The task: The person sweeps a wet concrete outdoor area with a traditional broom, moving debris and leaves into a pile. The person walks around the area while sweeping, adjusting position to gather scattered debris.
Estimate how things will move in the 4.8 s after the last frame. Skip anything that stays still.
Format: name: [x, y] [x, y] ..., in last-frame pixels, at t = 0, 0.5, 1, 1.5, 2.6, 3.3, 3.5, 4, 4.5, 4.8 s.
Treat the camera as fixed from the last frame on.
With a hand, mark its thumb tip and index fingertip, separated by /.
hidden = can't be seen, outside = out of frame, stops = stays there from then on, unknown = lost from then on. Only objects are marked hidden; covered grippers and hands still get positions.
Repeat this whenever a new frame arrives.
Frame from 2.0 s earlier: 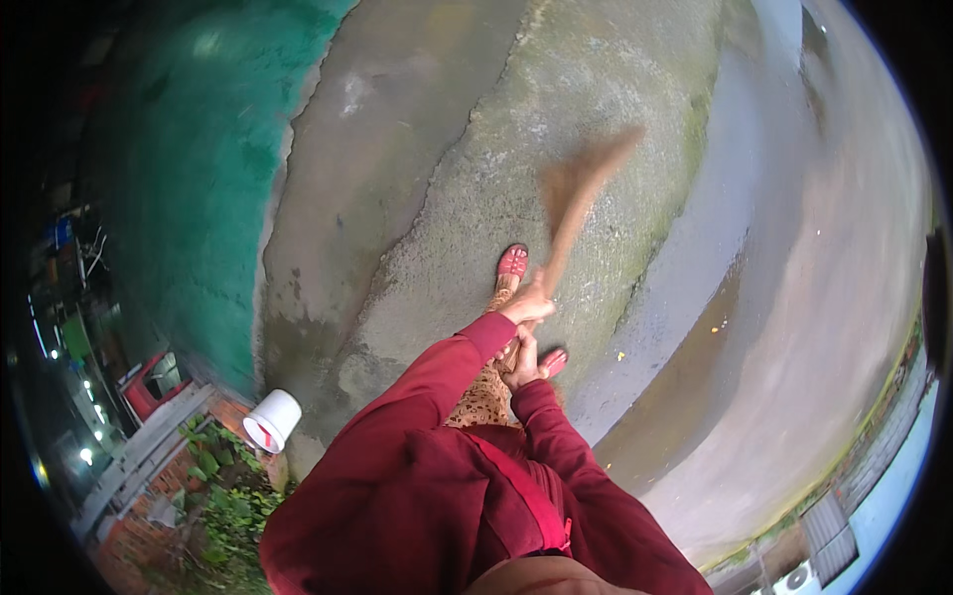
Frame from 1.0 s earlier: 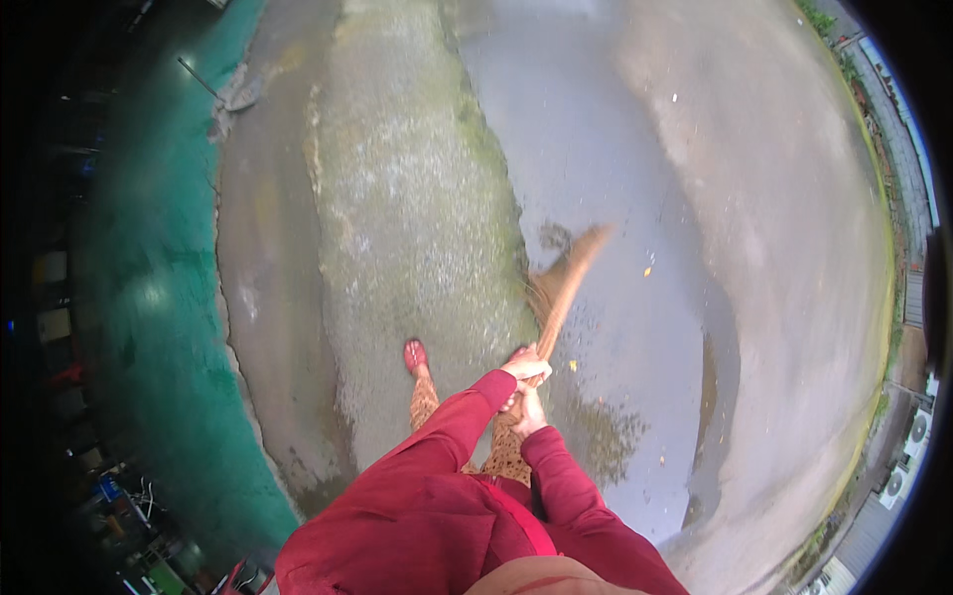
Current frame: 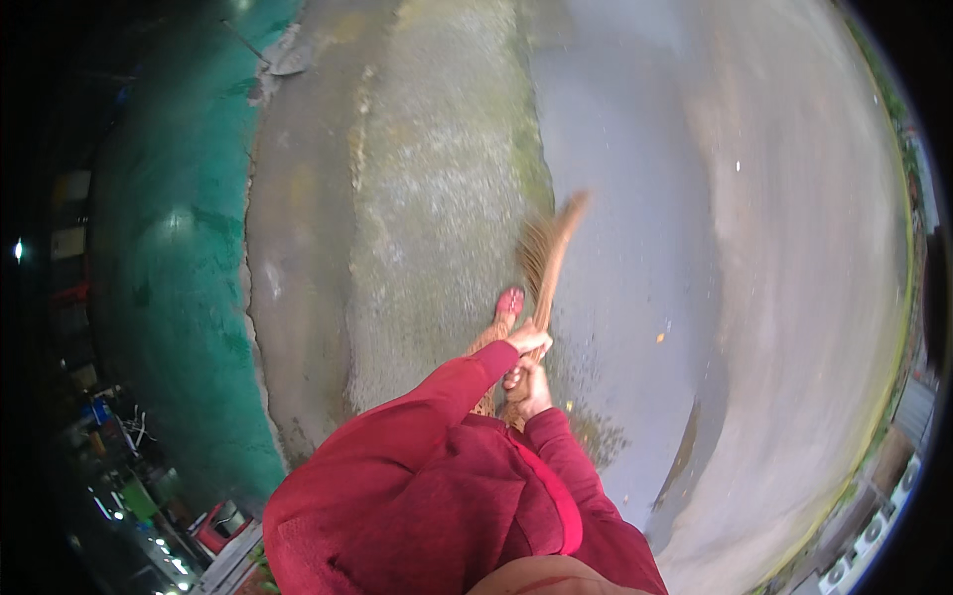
brown stick broom: [548, 283] [393, 189] [482, 109] outside outside outside outside outside outside outside
left hand: [543, 344]/[536, 328] [429, 240]/[426, 241] [518, 166]/[515, 169] [550, 21]/[547, 27] [350, 2]/[350, 5] outside outside outside outside outside
right hand: [520, 357]/[519, 363] [409, 281]/[414, 283] [501, 162]/[506, 166] [501, 25]/[499, 27] outside outside outside outside outside outside

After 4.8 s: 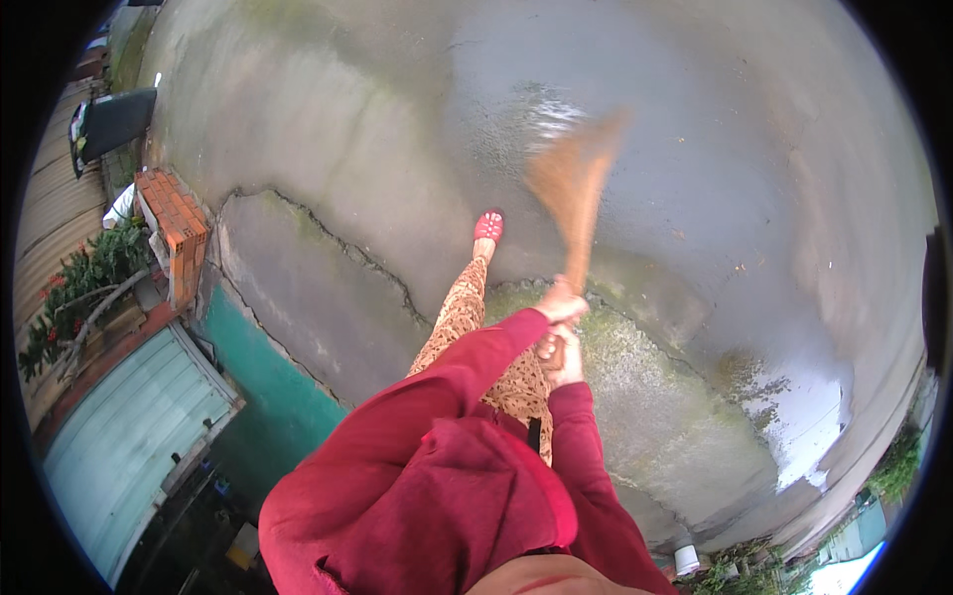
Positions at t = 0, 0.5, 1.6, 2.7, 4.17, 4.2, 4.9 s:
brown stick broom: [579, 231] [395, 158] [377, 41] outside outside outside hidden
left hand: [574, 302]/[567, 293] [430, 253]/[419, 239] [408, 104]/[408, 104] outside outside outside unknown
right hand: [546, 322]/[549, 326] [408, 296]/[410, 299] [388, 114]/[392, 118] outside outside outside unknown

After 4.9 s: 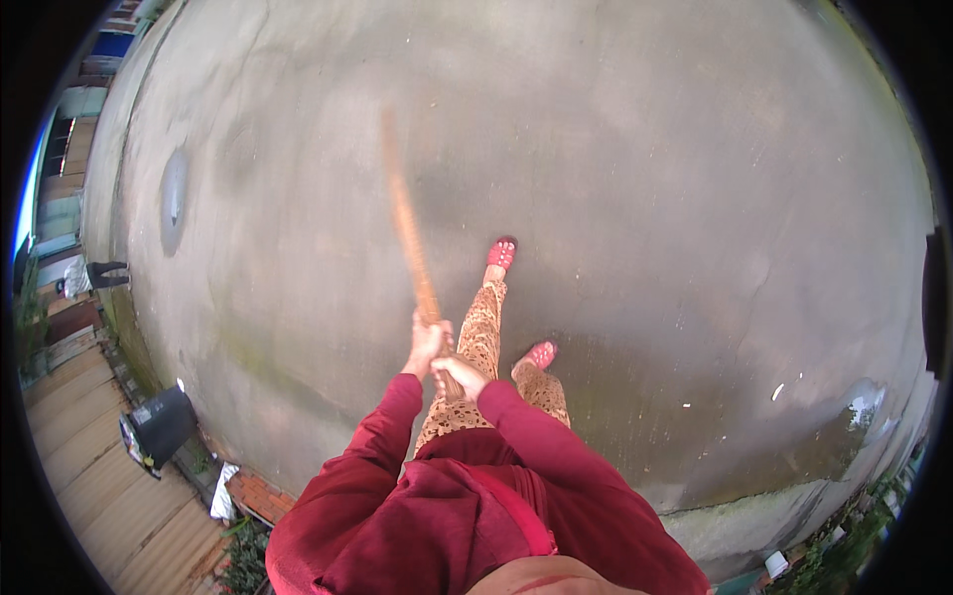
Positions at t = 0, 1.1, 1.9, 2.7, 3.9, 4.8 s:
brown stick broom: [414, 256] [642, 216] [766, 406] [715, 440] [752, 434] [696, 491]
left hand: [444, 325]/[434, 308] [596, 262]/[598, 248] [726, 419]/[727, 413] [727, 413]/[732, 407] [778, 400]/[776, 395] [712, 465]/[714, 458]
right hand: [432, 362]/[434, 365] [548, 261]/[548, 260] [718, 407]/[713, 402] [748, 394]/[749, 395] [799, 377]/[798, 376] [739, 458]/[740, 457]

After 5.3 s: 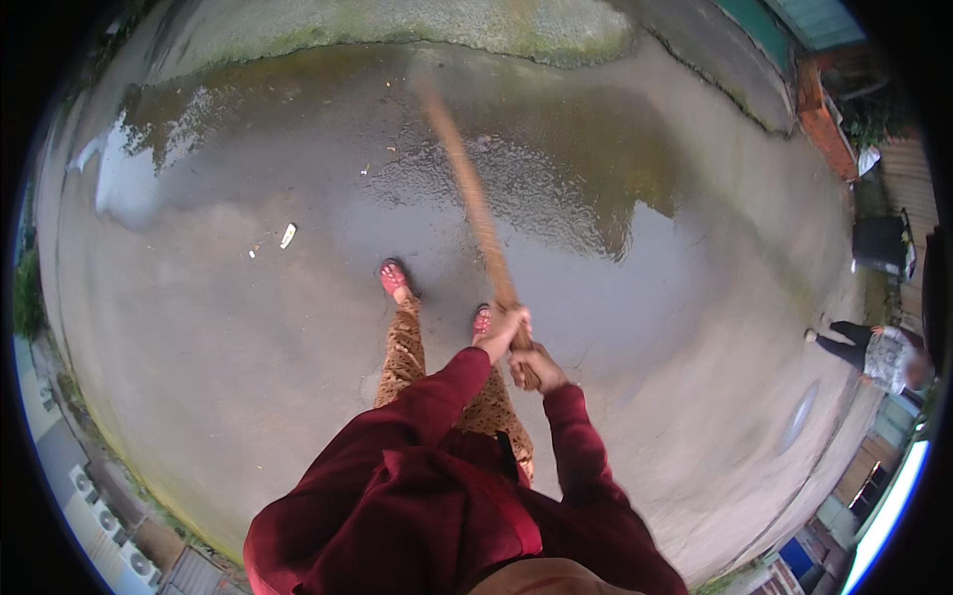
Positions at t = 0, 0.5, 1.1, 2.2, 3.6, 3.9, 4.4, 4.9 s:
brown stick broom: [484, 231] [428, 190] [380, 206] [371, 190] [215, 153] [263, 100] [187, 165] [264, 44]
left hand: [526, 311]/[521, 313] [425, 255]/[422, 264] [396, 299]/[397, 300] [385, 257]/[389, 261] [249, 161]/[248, 164] [268, 143]/[273, 144] [213, 163]/[213, 166] [275, 63]/[275, 70]
right hand: [514, 357]/[518, 362] [404, 294]/[405, 296] [362, 340]/[362, 339] [356, 283]/[359, 283] [240, 171]/[243, 170] [245, 179]/[244, 181] [202, 177]/[206, 176] [244, 81]/[244, 81]

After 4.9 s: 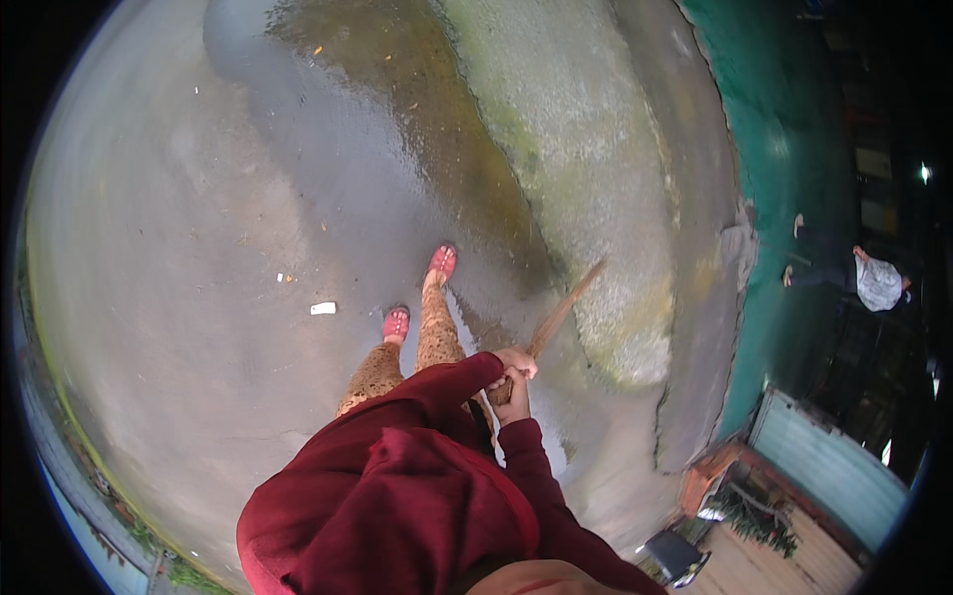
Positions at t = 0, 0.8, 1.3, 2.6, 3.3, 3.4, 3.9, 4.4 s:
brown stick broom: [551, 324] [493, 163] [344, 75] [242, 78] [300, 125] [279, 99] [252, 317] [194, 149]
white oblong wrapper: [323, 308] [323, 308] hidden [259, 34] outside stops
left hand: [534, 368]/[526, 370] [493, 248]/[476, 228] [348, 127]/[347, 128] [296, 70]/[295, 80] [365, 84]/[364, 106] [333, 75]/[332, 92] [281, 280]/[282, 273] [232, 149]/[235, 154]
right hand: [506, 366]/[508, 371] [466, 267]/[467, 276] [308, 140]/[311, 143] [292, 97]/[295, 94] [361, 88]/[364, 81] [329, 93]/[333, 86] [274, 279]/[277, 274] [226, 183]/[227, 181]

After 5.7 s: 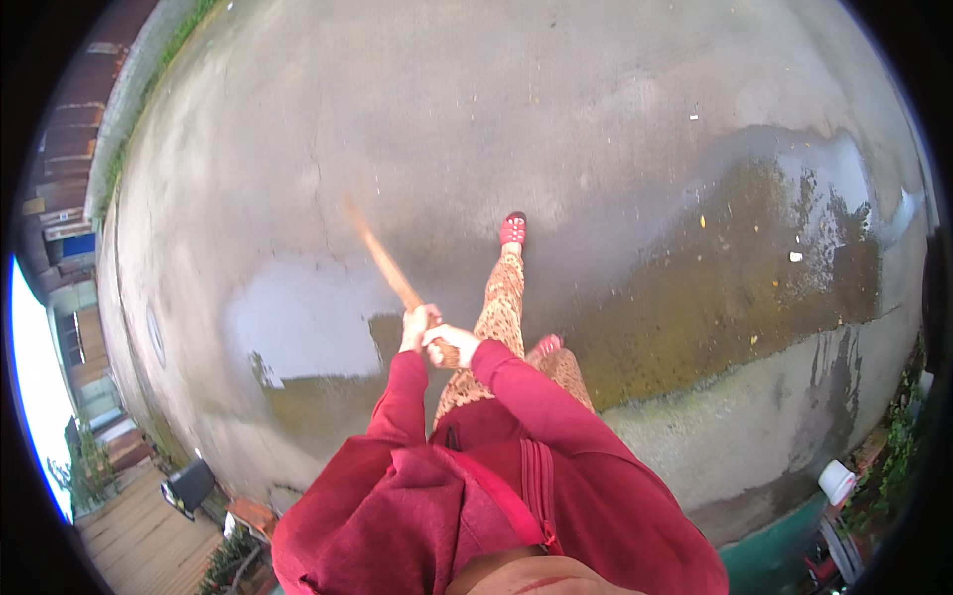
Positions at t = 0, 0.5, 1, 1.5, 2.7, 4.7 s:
brown stick broom: [398, 280] [458, 115] [582, 79] [497, 32] [631, 7] outside
left hand: [433, 313]/[434, 313] [489, 157]/[467, 151] [556, 133]/[553, 114] [501, 56]/[504, 61] [623, 45]/[618, 46] outside
right hand: [425, 340]/[433, 340] [487, 158]/[491, 162] [514, 144]/[515, 145] [508, 45]/[512, 48] [587, 36]/[589, 36] outside

